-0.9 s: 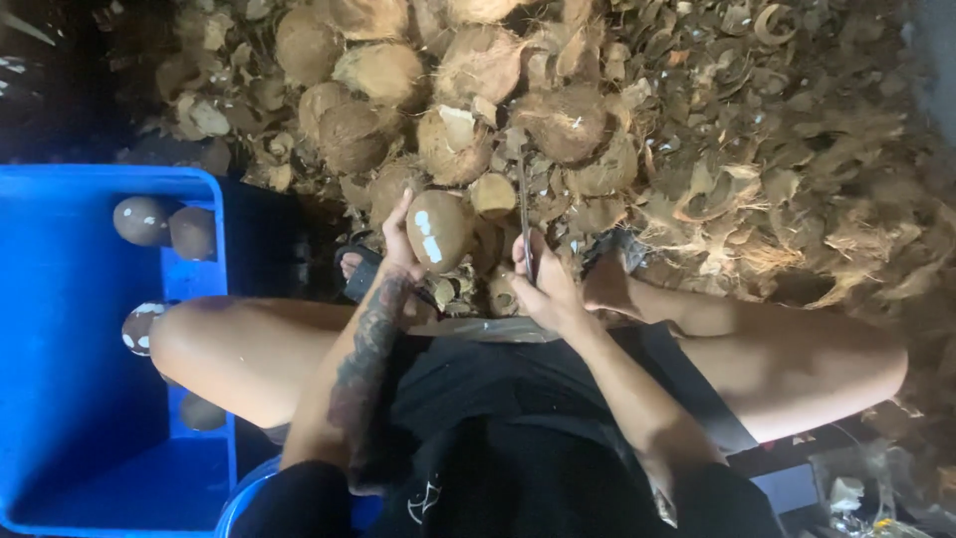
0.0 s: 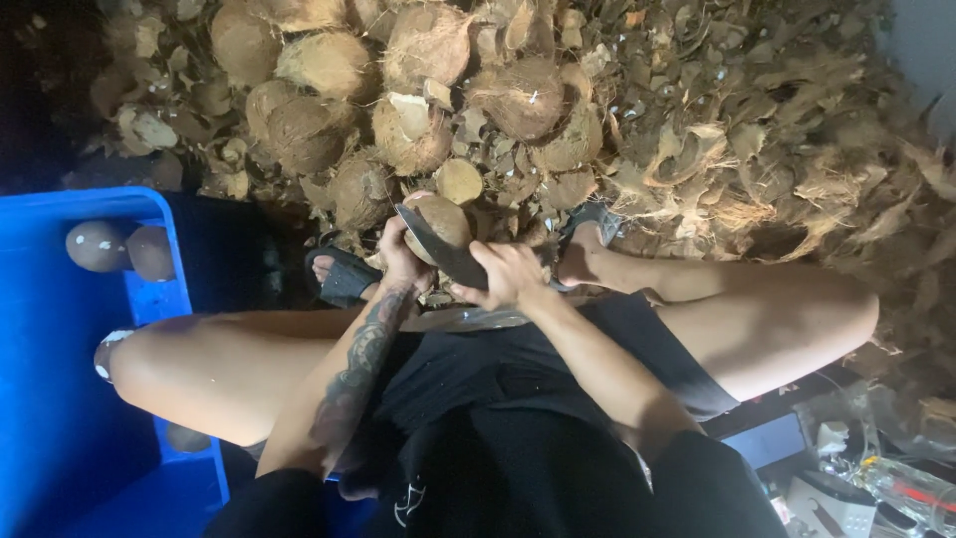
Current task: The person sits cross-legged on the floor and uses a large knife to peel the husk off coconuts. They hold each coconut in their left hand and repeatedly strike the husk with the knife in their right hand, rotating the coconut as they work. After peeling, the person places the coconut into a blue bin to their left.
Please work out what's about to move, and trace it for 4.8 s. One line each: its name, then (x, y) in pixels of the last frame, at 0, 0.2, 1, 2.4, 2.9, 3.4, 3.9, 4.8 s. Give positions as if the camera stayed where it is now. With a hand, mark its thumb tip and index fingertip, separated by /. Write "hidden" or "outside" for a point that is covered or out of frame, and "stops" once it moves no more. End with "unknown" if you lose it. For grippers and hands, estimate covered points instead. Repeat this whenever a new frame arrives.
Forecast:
brown shelled coconut with white patches: (438, 229) (443, 232) (417, 225) (429, 231) (424, 239) (428, 231) (422, 230) (417, 235)
large dark knife: (445, 251) (454, 253) (586, 162) (482, 209) (480, 218) (451, 222) (470, 208) (475, 204)
left hand: (407, 201)/(425, 197) (413, 206)/(432, 199) (385, 193)/(419, 181) (394, 203)/(425, 177) (388, 198)/(437, 186) (407, 196)/(433, 191) (383, 201)/(433, 184) (391, 200)/(437, 190)
right hand: (455, 292)/(474, 259) (467, 288)/(486, 252) (568, 193)/(561, 205) (478, 229)/(487, 251) (478, 240)/(482, 259) (450, 257)/(466, 265) (471, 249)/(481, 252) (472, 241)/(485, 250)

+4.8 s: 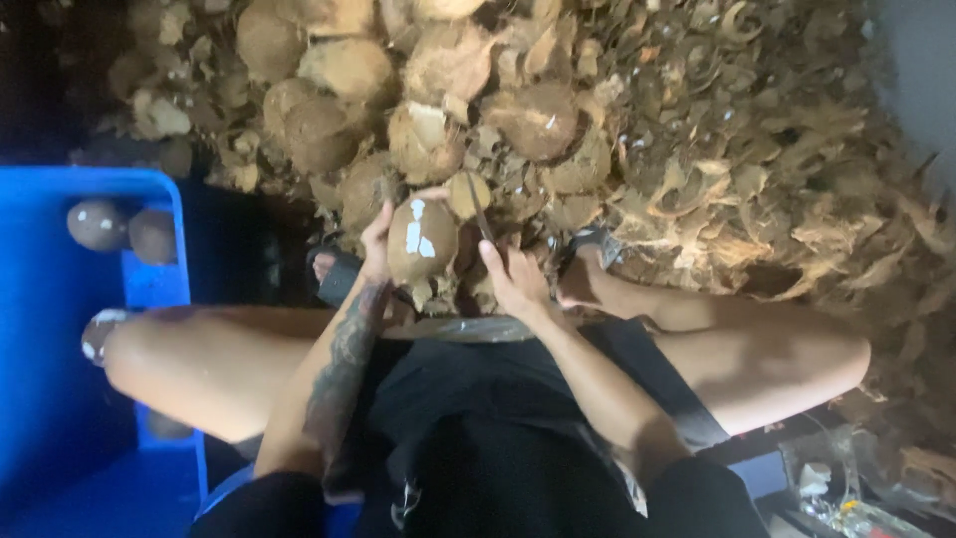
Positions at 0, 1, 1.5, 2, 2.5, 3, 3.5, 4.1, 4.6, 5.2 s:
brown shelled coconut with white patches: (421, 239) (431, 235) (437, 239) (412, 225) (426, 229) (419, 228) (418, 224) (417, 216) (405, 214) (363, 212)
large dark knife: (481, 214) (465, 230) (478, 220) (441, 249) (450, 236) (485, 225) (444, 247) (439, 241) (475, 207) (474, 259)
left hand: (399, 203)/(445, 196) (410, 194)/(440, 202) (400, 197)/(432, 194) (384, 196)/(417, 193) (400, 196)/(429, 203) (390, 187)/(428, 186) (394, 187)/(429, 192) (396, 183)/(420, 188) (373, 187)/(402, 183) (302, 186)/(344, 179)
right hand: (475, 250)/(486, 260) (466, 283)/(474, 264) (482, 251)/(491, 274) (442, 292)/(460, 273) (446, 276)/(469, 282) (482, 251)/(486, 264) (456, 289)/(467, 279) (441, 282)/(470, 255) (452, 250)/(482, 234) (489, 282)/(490, 255)

